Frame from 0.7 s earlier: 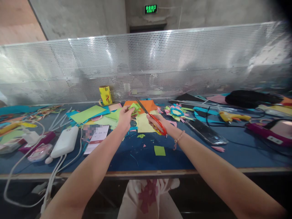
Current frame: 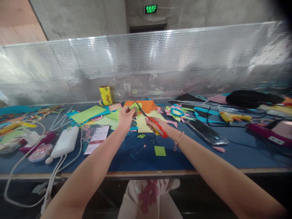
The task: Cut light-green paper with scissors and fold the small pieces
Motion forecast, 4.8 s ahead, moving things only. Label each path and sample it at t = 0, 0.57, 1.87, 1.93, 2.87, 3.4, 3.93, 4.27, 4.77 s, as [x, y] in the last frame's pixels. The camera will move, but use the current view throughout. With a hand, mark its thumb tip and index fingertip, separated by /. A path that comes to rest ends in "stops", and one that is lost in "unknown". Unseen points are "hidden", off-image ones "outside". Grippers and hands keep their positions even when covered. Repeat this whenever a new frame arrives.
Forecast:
small light-green paper piece: [134, 107] [134, 107] [136, 108] [136, 109] [135, 108] [136, 108] [136, 108] [135, 109] [141, 112]
red-handled scissors: [150, 119] [150, 119] [153, 117] [154, 117] [152, 118] [150, 118] [149, 119] [156, 119] [158, 123]
left hand: [137, 107]/[136, 107] [136, 106]/[135, 107] [139, 110]/[136, 112] [138, 110]/[136, 111] [134, 109]/[132, 108] [138, 108]/[138, 109] [137, 108]/[136, 109] [137, 109]/[135, 108] [141, 112]/[140, 112]
right hand: [143, 119]/[150, 125] [142, 119]/[152, 125] [146, 117]/[152, 121] [147, 116]/[151, 121] [144, 119]/[148, 123] [143, 120]/[149, 124] [143, 119]/[151, 125] [148, 117]/[155, 120] [151, 114]/[151, 112]

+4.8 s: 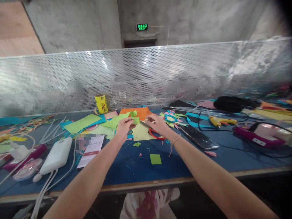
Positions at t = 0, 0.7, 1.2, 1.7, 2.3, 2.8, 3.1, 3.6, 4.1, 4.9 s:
small light-green paper piece: [136, 120] [140, 122] [140, 122] [140, 123] [141, 123] [141, 124] [142, 124] [141, 124] stops
left hand: [136, 120]/[135, 120] [140, 123]/[137, 122] [139, 121]/[137, 123] [140, 123]/[139, 121] [142, 123]/[140, 122] [141, 123]/[140, 123] [142, 124]/[141, 124] [142, 123]/[141, 123] [142, 123]/[140, 124] [140, 121]/[139, 120]
right hand: [146, 122]/[146, 120] [143, 123]/[143, 122] [142, 123]/[143, 125] [143, 124]/[142, 121] [141, 123]/[141, 123] [141, 123]/[143, 125] [141, 123]/[143, 124] [141, 123]/[143, 125] [141, 123]/[142, 125] [144, 122]/[143, 120]

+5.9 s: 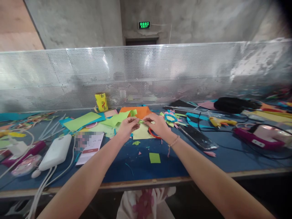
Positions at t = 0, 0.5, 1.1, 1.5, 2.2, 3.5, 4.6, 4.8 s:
right hand: [145, 122]/[143, 121] [143, 121]/[144, 114] [144, 120]/[145, 117] [145, 120]/[144, 119] [145, 119]/[144, 117] [144, 122]/[146, 119] stops

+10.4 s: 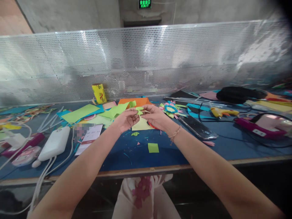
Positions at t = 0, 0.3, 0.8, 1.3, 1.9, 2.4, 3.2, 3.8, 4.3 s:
right hand: [142, 117]/[142, 109] [140, 115]/[142, 109] [142, 112]/[144, 108] [142, 111]/[144, 109] [143, 109]/[145, 108] [143, 109]/[144, 108] [142, 110]/[143, 110] [144, 105]/[144, 109] [139, 112]/[143, 107]

